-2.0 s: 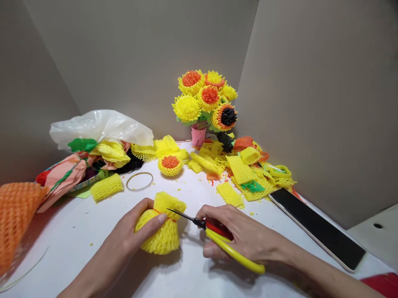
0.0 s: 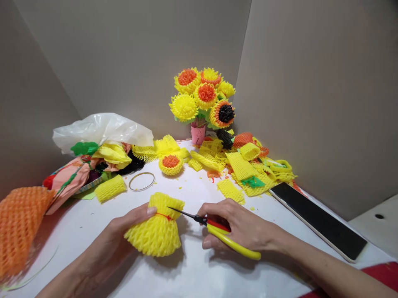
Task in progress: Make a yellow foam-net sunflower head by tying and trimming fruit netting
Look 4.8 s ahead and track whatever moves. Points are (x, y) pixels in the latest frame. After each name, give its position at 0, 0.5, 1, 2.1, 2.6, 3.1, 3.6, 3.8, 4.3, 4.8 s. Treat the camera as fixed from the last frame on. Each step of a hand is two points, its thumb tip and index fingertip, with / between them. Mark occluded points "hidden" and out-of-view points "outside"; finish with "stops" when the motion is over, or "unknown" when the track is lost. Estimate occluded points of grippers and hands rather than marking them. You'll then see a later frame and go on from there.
tied yellow foam-net bundle: (158, 227) (159, 228) (161, 229) (160, 228) (164, 228) (165, 230) (164, 232) (164, 232) (162, 226) (158, 224)
right hand: (199, 250)/(199, 228) (200, 257)/(202, 230) (197, 252)/(199, 231) (202, 260)/(201, 229) (196, 259)/(199, 229) (195, 248)/(201, 234) (196, 246)/(202, 236) (197, 247)/(204, 236) (198, 251)/(202, 229) (200, 254)/(199, 224)

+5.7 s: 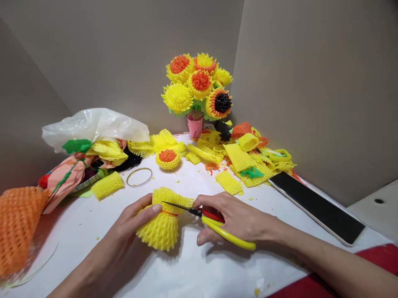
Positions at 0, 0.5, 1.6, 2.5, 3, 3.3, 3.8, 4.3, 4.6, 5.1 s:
left hand: (167, 201)/(172, 190) (169, 201)/(172, 190) (165, 205)/(172, 190) (159, 198)/(161, 186) (158, 197)/(159, 185) (161, 197)/(162, 185) (161, 199)/(164, 188) (163, 201)/(160, 191) (163, 202)/(157, 191) (166, 202)/(164, 194)
right hand: (193, 248)/(195, 219) (191, 239)/(197, 224) (198, 244)/(202, 227) (197, 250)/(196, 220) (194, 249)/(198, 217) (194, 253)/(199, 219) (194, 254)/(198, 218) (195, 255)/(199, 219) (194, 255)/(200, 219) (191, 244)/(199, 223)

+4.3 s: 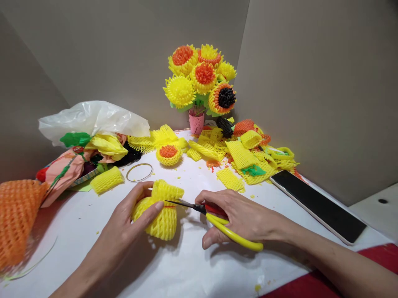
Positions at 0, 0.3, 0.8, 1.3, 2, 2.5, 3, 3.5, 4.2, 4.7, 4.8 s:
left hand: (164, 197)/(161, 187) (164, 198)/(158, 186) (167, 198)/(165, 190) (168, 199)/(166, 186) (161, 195)/(158, 179) (165, 198)/(159, 185) (165, 196)/(166, 181) (166, 199)/(159, 188) (172, 203)/(162, 190) stops
right hand: (196, 252)/(200, 215) (195, 252)/(201, 215) (193, 241)/(200, 220) (194, 237)/(207, 225) (199, 251)/(207, 215) (197, 251)/(205, 214) (200, 253)/(204, 217) (196, 259)/(204, 218) (191, 244)/(199, 223) (192, 234)/(206, 226) (192, 234)/(205, 227)

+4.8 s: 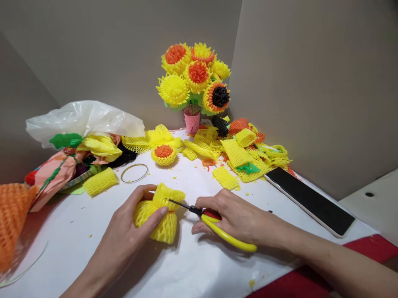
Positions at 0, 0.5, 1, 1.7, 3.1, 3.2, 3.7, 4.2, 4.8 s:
tied yellow foam-net bundle: (160, 213) (160, 213) (161, 216) (150, 207) (158, 211) (159, 211) stops
yellow and red handled scissors: (208, 217) (209, 217) (210, 211) (212, 205) (210, 219) (209, 219) (207, 219) (207, 217) (208, 213)
left hand: (167, 202)/(158, 192) (166, 202)/(158, 191) (161, 200)/(166, 182) (144, 191)/(149, 177) (163, 202)/(155, 179) (165, 203)/(156, 179) (169, 204)/(156, 178) (170, 203)/(158, 177) (150, 190)/(154, 182)
right hand: (187, 233)/(200, 226) (189, 234)/(203, 225) (193, 230)/(204, 217) (198, 225)/(205, 210) (192, 262)/(201, 219) (191, 265)/(200, 219) (185, 251)/(198, 220) (186, 233)/(198, 223) (190, 227)/(203, 220)

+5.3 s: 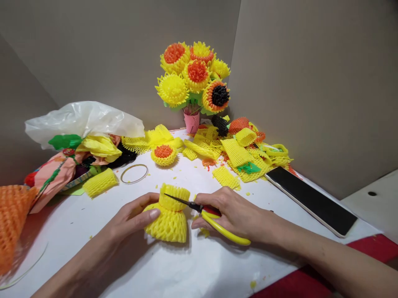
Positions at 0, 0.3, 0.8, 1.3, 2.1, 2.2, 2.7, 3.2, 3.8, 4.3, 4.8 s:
tied yellow foam-net bundle: (169, 215) (161, 215) (159, 211) (157, 207) (159, 207) (159, 207) (160, 208) (161, 208) (163, 216) (157, 211) (156, 207)
yellow and red handled scissors: (208, 214) (210, 212) (210, 209) (210, 213) (207, 216) (208, 215) (209, 216) (209, 216) (214, 211) (214, 208) (211, 213)
left hand: (163, 203)/(165, 196) (158, 207)/(157, 191) (155, 205)/(154, 193) (157, 203)/(160, 180) (166, 209)/(162, 191) (166, 209)/(162, 191) (167, 210)/(162, 192) (167, 211)/(163, 193) (162, 208)/(165, 190) (152, 201)/(159, 182) (158, 198)/(159, 182)
right hand: (190, 229)/(201, 220) (193, 231)/(204, 218) (193, 239)/(200, 210) (194, 247)/(204, 213) (187, 240)/(201, 217) (188, 237)/(200, 218) (189, 230)/(201, 222) (190, 229)/(202, 222) (196, 237)/(209, 224) (196, 231)/(204, 215) (193, 244)/(205, 214)

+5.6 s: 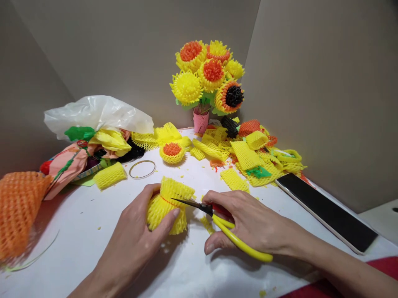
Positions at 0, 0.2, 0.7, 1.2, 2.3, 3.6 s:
left hand: (180, 204)/(167, 193) (178, 202)/(168, 192) (173, 197)/(163, 190) (178, 206)/(165, 193) (153, 181)/(164, 190) (170, 203)/(173, 184)
right hand: (197, 251)/(213, 218) (197, 245)/(212, 217) (199, 240)/(214, 216) (195, 239)/(211, 220) (199, 227)/(214, 220) (201, 251)/(210, 217)

